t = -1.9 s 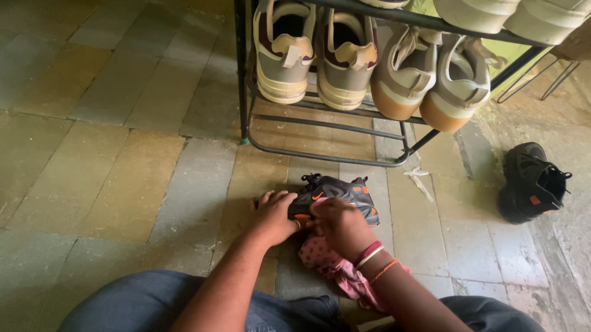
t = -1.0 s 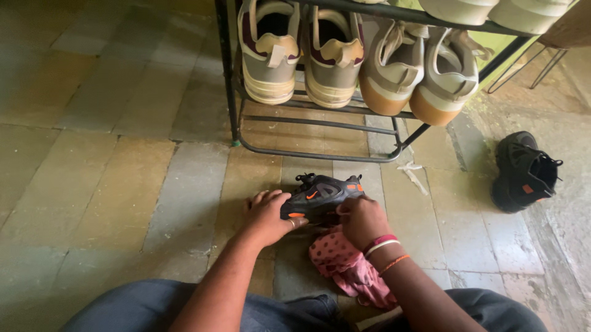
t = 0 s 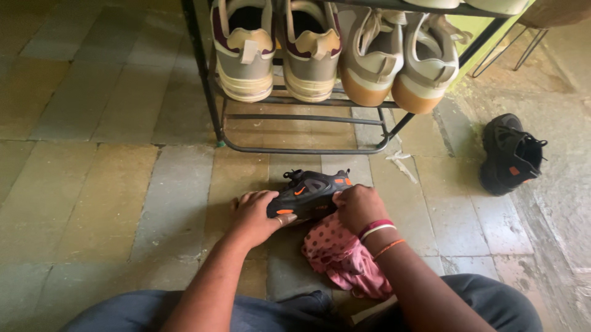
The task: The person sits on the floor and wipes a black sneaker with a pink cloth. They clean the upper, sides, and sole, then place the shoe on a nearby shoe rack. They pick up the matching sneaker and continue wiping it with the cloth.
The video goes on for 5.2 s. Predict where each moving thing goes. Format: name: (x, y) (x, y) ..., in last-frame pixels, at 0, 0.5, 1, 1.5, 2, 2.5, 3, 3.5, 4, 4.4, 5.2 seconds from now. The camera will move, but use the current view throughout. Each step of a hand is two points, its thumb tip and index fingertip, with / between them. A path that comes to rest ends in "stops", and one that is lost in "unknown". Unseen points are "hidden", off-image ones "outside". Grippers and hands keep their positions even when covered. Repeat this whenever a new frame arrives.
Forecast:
black sneaker with orange accents: (305, 196) (304, 185) (297, 192) (307, 186) (301, 195) (302, 214) (338, 195) (322, 201) (316, 205) (322, 206) (299, 172)
pink dotted cloth: (340, 255) (324, 247) (338, 244) (319, 249) (349, 249) (345, 250) (311, 247) (319, 250) (310, 250) (293, 227) (273, 237)
left hand: (292, 219)/(276, 192) (284, 215)/(278, 187) (289, 208)/(249, 194) (282, 209)/(254, 191) (288, 222)/(254, 188) (273, 224)/(263, 199) (298, 211)/(290, 205) (273, 201)/(260, 174) (260, 202)/(255, 201) (261, 187)/(254, 157) (315, 209)/(320, 192)
right hand: (341, 202)/(337, 201) (314, 213)/(302, 187) (341, 200)/(333, 182) (312, 217)/(294, 198) (354, 196)/(350, 189) (341, 201)/(337, 194) (308, 223)/(298, 198) (310, 214)/(338, 194) (319, 220)/(330, 193) (333, 188)/(331, 191) (338, 234)/(333, 218)

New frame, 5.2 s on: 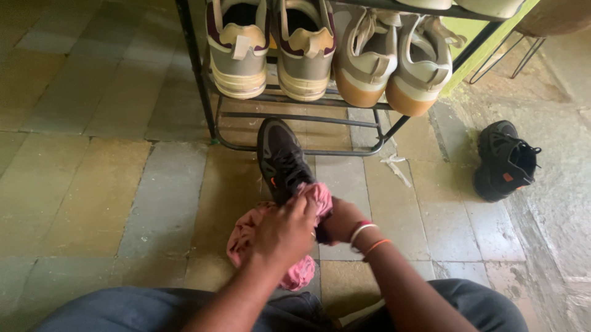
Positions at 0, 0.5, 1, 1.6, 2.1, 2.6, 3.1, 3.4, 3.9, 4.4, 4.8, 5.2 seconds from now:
black sneaker with orange accents: (288, 173) (275, 176) (284, 177) (312, 162) (299, 167) (301, 163) (310, 217) (302, 207) (305, 201) (314, 223) (316, 226) (310, 228)
pink dotted cloth: (259, 238) (238, 254) (276, 239) (285, 211) (269, 249) (269, 238) (278, 200) (270, 241) (265, 234) (279, 215) (283, 218) (279, 230)
left hand: (302, 211)/(308, 194) (290, 201)/(291, 207) (285, 196)/(295, 191) (280, 211)/(278, 181) (259, 211)/(251, 208) (245, 186)/(255, 189) (284, 198)/(268, 174) (250, 191)/(251, 192) (226, 193)/(246, 187) (279, 209)/(265, 186) (283, 192)/(253, 168) (280, 195)/(269, 170)
right hand: (326, 237)/(321, 221) (298, 226)/(300, 231) (312, 217)/(315, 216) (326, 204)/(315, 202) (299, 199)/(319, 191) (300, 200)/(310, 199) (302, 193)/(308, 189) (311, 182)/(313, 181) (306, 211)/(304, 198) (307, 199)/(307, 187) (308, 200)/(306, 188) (297, 205)/(299, 195)

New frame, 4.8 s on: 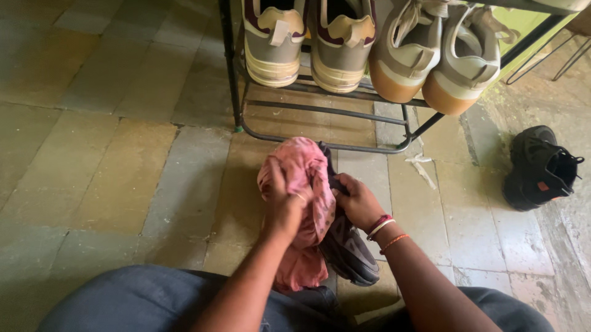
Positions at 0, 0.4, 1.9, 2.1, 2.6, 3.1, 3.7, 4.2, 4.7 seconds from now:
black sneaker with orange accents: (342, 221) (336, 223) (327, 217) (327, 221) (358, 220) (360, 192) (349, 179) (341, 184) (337, 189)
pink dotted cloth: (310, 210) (305, 222) (296, 226) (297, 227) (295, 214) (303, 206) (280, 227) (297, 225) (296, 232)
left hand: (313, 184)/(282, 157) (308, 187)/(299, 160) (291, 185)/(292, 158) (292, 185)/(293, 157) (338, 219)/(343, 211) (312, 219)/(319, 203) (232, 181)/(246, 185) (286, 186)/(290, 190) (284, 185)/(279, 198)
right hand: (334, 194)/(332, 182) (323, 199)/(325, 188) (319, 197)/(340, 187) (320, 203)/(340, 199) (365, 172)/(377, 168) (379, 175)/(377, 175) (377, 177)/(377, 176) (347, 193)/(344, 189) (323, 215)/(322, 211)

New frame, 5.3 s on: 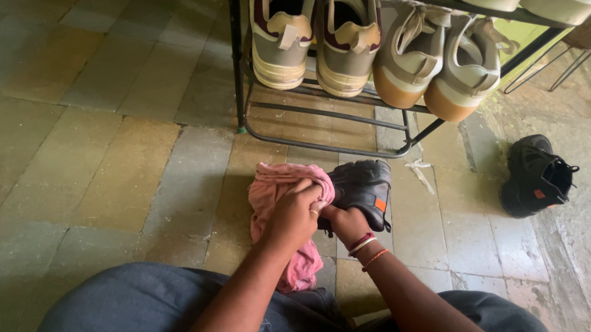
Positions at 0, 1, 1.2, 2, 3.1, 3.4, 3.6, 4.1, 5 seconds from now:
pink dotted cloth: (272, 208) (267, 212) (266, 209) (272, 206) (294, 243) (264, 213) (236, 189) (271, 203) (266, 207)
left hand: (315, 202)/(321, 190) (322, 188)/(323, 158) (324, 190)/(322, 162) (335, 189)/(323, 188) (276, 191)/(277, 189) (206, 162)/(213, 160) (126, 132)/(140, 132) (331, 194)/(333, 180) (324, 186)/(319, 183)
right hand: (326, 216)/(318, 214) (320, 211)/(317, 204) (316, 215)/(312, 217) (329, 205)/(326, 207) (324, 200)/(324, 205) (328, 204)/(329, 202) (357, 199)/(348, 189) (328, 218)/(322, 207) (315, 207)/(309, 202)

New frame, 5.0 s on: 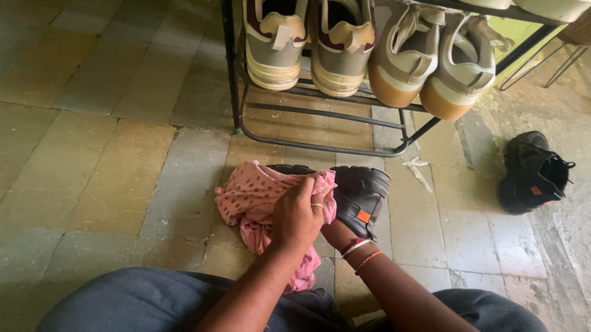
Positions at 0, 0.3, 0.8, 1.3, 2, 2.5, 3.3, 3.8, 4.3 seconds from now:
black sneaker with orange accents: (347, 194) (348, 192) (361, 198) (333, 191) (362, 189) (337, 190) stops
pink dotted cloth: (264, 208) (266, 206) (268, 210) (255, 215) (278, 204) (259, 214) (257, 218) (281, 225) (285, 227)
left hand: (322, 187)/(317, 184) (327, 188)/(322, 182) (349, 203)/(338, 192) (296, 188)/(283, 173) (341, 204)/(338, 190) (298, 194)/(292, 182) (291, 190)/(284, 197) (265, 173)/(273, 179) (265, 169)/(274, 168)
right hand: (314, 208)/(308, 203) (317, 195)/(312, 190) (308, 205)/(306, 199) (312, 207)/(304, 202) (317, 208)/(318, 207) (312, 208)/(309, 207) (310, 209)/(310, 209) (322, 198)/(316, 202) (319, 202)/(311, 199)

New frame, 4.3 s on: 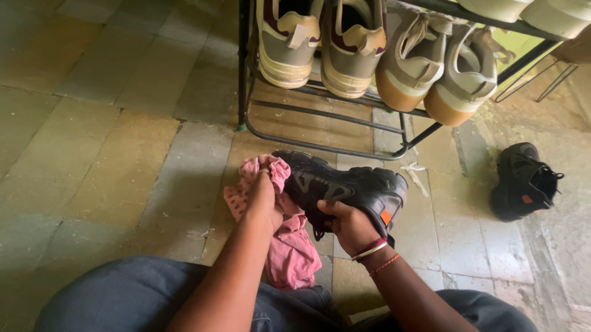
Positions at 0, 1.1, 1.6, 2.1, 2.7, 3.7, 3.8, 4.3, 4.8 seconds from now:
black sneaker with orange accents: (342, 192) (333, 196) (334, 194) (346, 186) (329, 193) (324, 206) (326, 207) (337, 186) (327, 208)
pink dotted cloth: (286, 225) (268, 207) (282, 220) (302, 217) (291, 215) (296, 234) (295, 237) (292, 215) (302, 236)
left hand: (270, 167)/(278, 166) (280, 159)/(300, 171) (266, 152)/(277, 160) (314, 167)/(320, 178) (291, 166)/(283, 171) (295, 189)/(303, 163) (299, 193)/(311, 181) (345, 235)/(343, 235) (313, 196)/(306, 186)
right hand: (323, 202)/(314, 198) (313, 204)/(303, 203) (309, 213)/(298, 214) (331, 192)/(323, 190) (359, 195)/(358, 171) (333, 201)/(339, 200) (336, 196)/(342, 196) (347, 186)/(345, 193) (339, 187)/(338, 198)

